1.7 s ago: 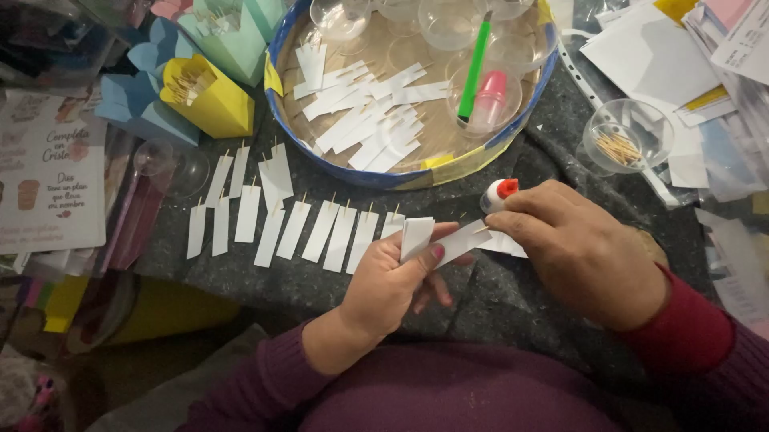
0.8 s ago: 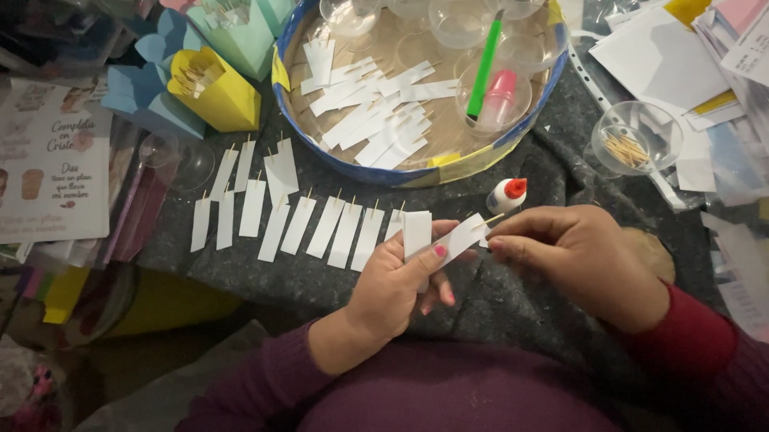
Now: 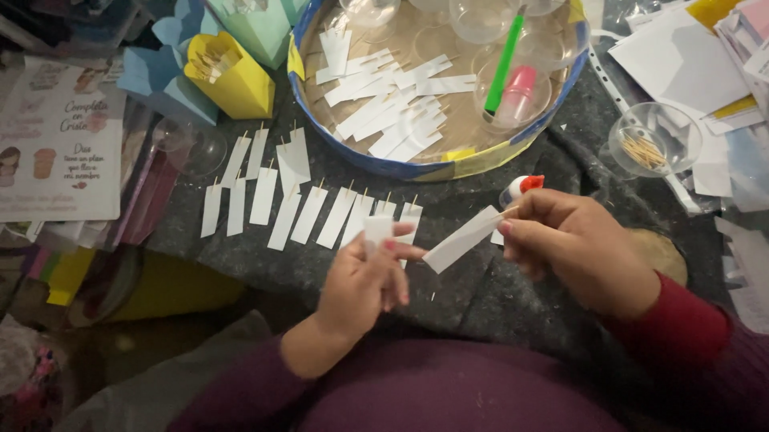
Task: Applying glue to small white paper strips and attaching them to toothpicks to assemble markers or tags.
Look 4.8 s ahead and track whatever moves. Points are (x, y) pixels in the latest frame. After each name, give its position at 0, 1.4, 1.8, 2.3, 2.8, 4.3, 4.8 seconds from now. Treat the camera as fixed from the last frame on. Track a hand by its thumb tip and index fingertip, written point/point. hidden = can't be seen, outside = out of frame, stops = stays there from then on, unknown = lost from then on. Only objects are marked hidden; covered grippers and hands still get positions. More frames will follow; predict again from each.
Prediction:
stack of white paper strips: (379, 234) (421, 277) (434, 283) (432, 276) (429, 278) (416, 256) (464, 227)
white paper strip: (461, 240) (423, 235) (422, 237) (421, 232) (420, 232) (427, 220) (427, 220)
wooden toothpick: (506, 212) (429, 209) stops
left hand: (386, 240)/(412, 227) (418, 273)/(433, 263) (423, 286)/(430, 267) (419, 282)/(426, 249) (420, 283)/(424, 252) (421, 274)/(438, 265) (463, 241)/(482, 251)
right hand: (508, 228)/(501, 233) (448, 214)/(449, 210) (446, 207)/(443, 206) (445, 204)/(434, 201) (453, 222)/(447, 204) (477, 236)/(466, 219) (488, 252)/(490, 209)

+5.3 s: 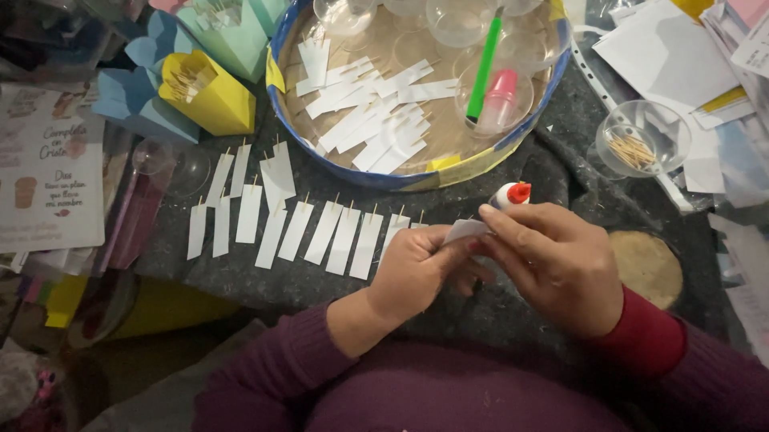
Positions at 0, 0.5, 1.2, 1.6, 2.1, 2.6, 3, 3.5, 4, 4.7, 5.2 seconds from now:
white glue bottle with orange cap: (509, 198) (509, 198) (509, 198) (509, 198) (509, 198) (505, 195) (547, 179) (531, 217) (527, 223) stops
stack of white paper strips: (464, 233) (453, 229) (458, 231) (451, 245) (446, 227) (453, 223) (451, 225) (450, 224) (455, 226) stops
left hand: (471, 244)/(488, 250) (474, 242)/(486, 235) (474, 243)/(486, 234) (475, 258)/(467, 239) (464, 239)/(463, 235) (466, 233)/(462, 229) (455, 222)/(473, 220) (455, 225)/(475, 223) (461, 232)/(478, 223) stops
right hand: (489, 242)/(484, 212) (491, 251)/(484, 240) (494, 258)/(488, 249) (506, 269)/(501, 261) (530, 200)/(540, 188) (501, 216)/(512, 190) (538, 206)/(535, 160) (516, 239)/(526, 204) (511, 238)/(523, 208) stops

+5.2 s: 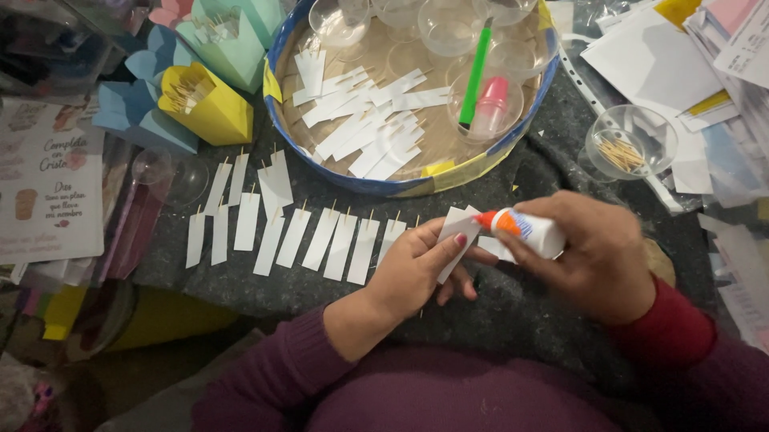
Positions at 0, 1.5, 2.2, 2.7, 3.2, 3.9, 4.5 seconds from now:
white glue bottle with orange cap: (524, 229) (574, 202) (529, 188) (518, 206) (516, 209) (517, 205) (519, 226)
stack of white paper strips: (454, 232) (456, 233) (453, 232) (444, 228) (438, 225) (434, 222) (424, 214)
white paper strip: hidden hidden (464, 247) (464, 247) (460, 243) (454, 241) (442, 232)
left hand: (460, 239)/(477, 229) (461, 237)/(478, 237) (459, 238)/(477, 238) (459, 236)/(466, 229) (455, 239)/(460, 227) (451, 234)/(451, 229) (438, 221)/(441, 214)
right hand: (508, 241)/(519, 215) (548, 209)/(573, 185) (520, 217)/(523, 177) (502, 234)/(521, 196) (536, 240)/(546, 195) (512, 231)/(520, 192) (515, 248)/(520, 213)

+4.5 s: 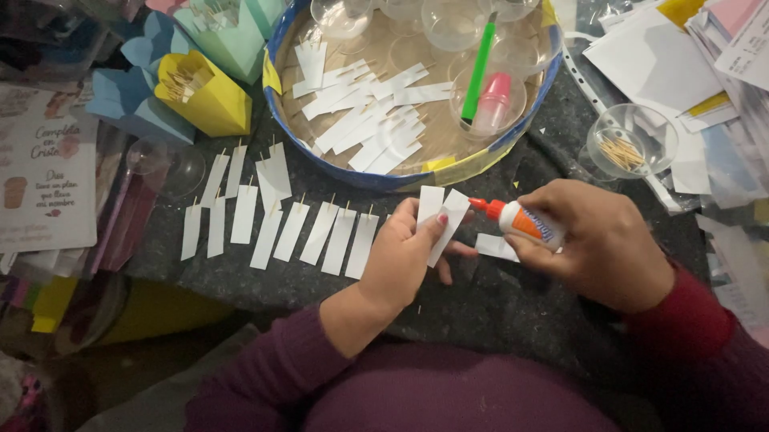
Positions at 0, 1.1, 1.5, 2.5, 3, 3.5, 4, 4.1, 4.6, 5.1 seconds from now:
white glue bottle with orange cap: (525, 222) (527, 221) (515, 231) (518, 238) (522, 236) (549, 175) (523, 195) stops
stack of white paper strips: (429, 209) (438, 212) (448, 223) (455, 224) (457, 225) (455, 223) (452, 221) stops
white paper strip: (447, 227) (458, 230) (464, 241) (467, 247) (470, 245) (472, 244) (468, 244) stops
left hand: (443, 216)/(446, 209) (452, 225)/(453, 213) (464, 235)/(465, 227) (471, 239)/(475, 226) (471, 242)/(478, 220) (469, 239)/(475, 231) (464, 235)/(470, 230) (463, 235)/(470, 227) stops
right hand: (520, 245)/(526, 210) (516, 241)/(530, 204) (510, 251)/(513, 216) (514, 257)/(512, 222) (515, 251)/(515, 219) (541, 206)/(547, 144) (522, 221)/(528, 173) (521, 222)/(528, 169) (678, 148)/(680, 137) (613, 145)/(636, 154)

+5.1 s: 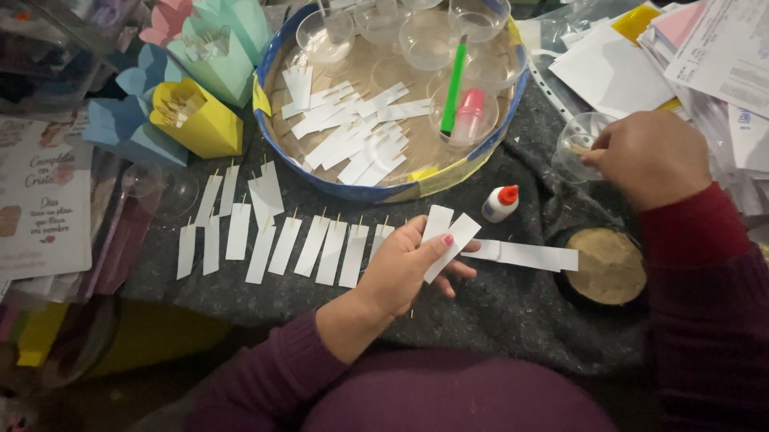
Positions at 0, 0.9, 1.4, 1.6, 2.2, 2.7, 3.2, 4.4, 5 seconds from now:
stack of white paper strips: (436, 224) (435, 223) (434, 226) (428, 230) (426, 238) (425, 240) (424, 240) (375, 247) (389, 249)
white paper strip: (453, 246) (452, 242) (451, 249) (444, 256) (436, 265) (436, 264) (435, 264) (416, 250) (411, 272)
wooden toothpick: hidden (600, 142) (502, 213) (493, 220) (468, 239) (466, 243) (469, 239) (458, 218) (437, 223)
left hand: (448, 239)/(457, 230) (447, 236)/(454, 224) (449, 243)/(455, 223) (446, 250)/(450, 232) (442, 256)/(448, 243) (442, 256)/(449, 243) (442, 255)/(449, 246) (376, 238)/(384, 239) (391, 242)/(405, 246)
right hand: (587, 153)/(609, 161) (618, 123)/(615, 131) (531, 212)/(519, 217) (497, 243)/(486, 229) (498, 243)/(477, 231) (497, 248)/(475, 236) (495, 244)/(478, 224) (458, 242)/(461, 255) (449, 245)/(455, 246)

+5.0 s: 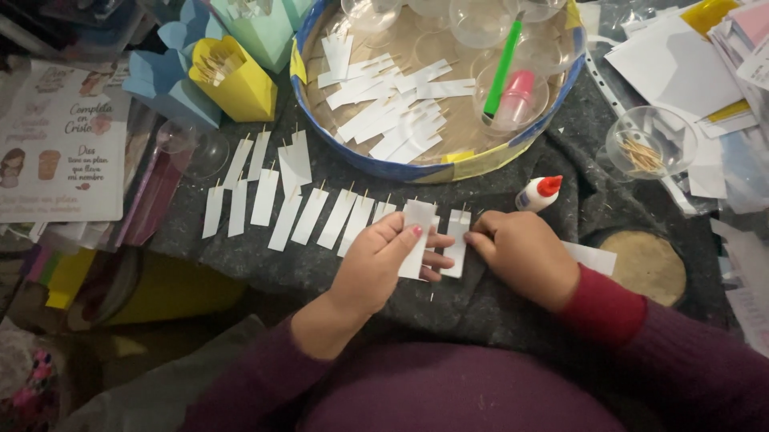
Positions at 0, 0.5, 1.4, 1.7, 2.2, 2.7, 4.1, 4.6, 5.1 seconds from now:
stack of white paper strips: (415, 234) (448, 223) (449, 214) (450, 211) (449, 210) (452, 213) (462, 246) (461, 252) (463, 254)
white paper strip: hidden (461, 238) (467, 233) (465, 231) (463, 230) (469, 236) (477, 280) stops
wooden toothpick: hidden hidden hidden hidden hidden (589, 171) (506, 246) stops
left hand: (417, 227)/(431, 232) (461, 228)/(461, 224) (469, 228)/(473, 221) (467, 226)/(474, 221) (464, 223)/(470, 221) (471, 228)/(476, 225) (478, 269)/(495, 257) (481, 280)/(493, 263) (481, 283)/(492, 268)
right hand: (473, 235)/(479, 237) (504, 227)/(499, 218) (632, 153)/(653, 156) (653, 132)/(663, 139) (663, 133)/(668, 131) (613, 180)/(603, 175) (528, 240)/(518, 246) (526, 245)/(521, 248) (521, 248)/(520, 256)

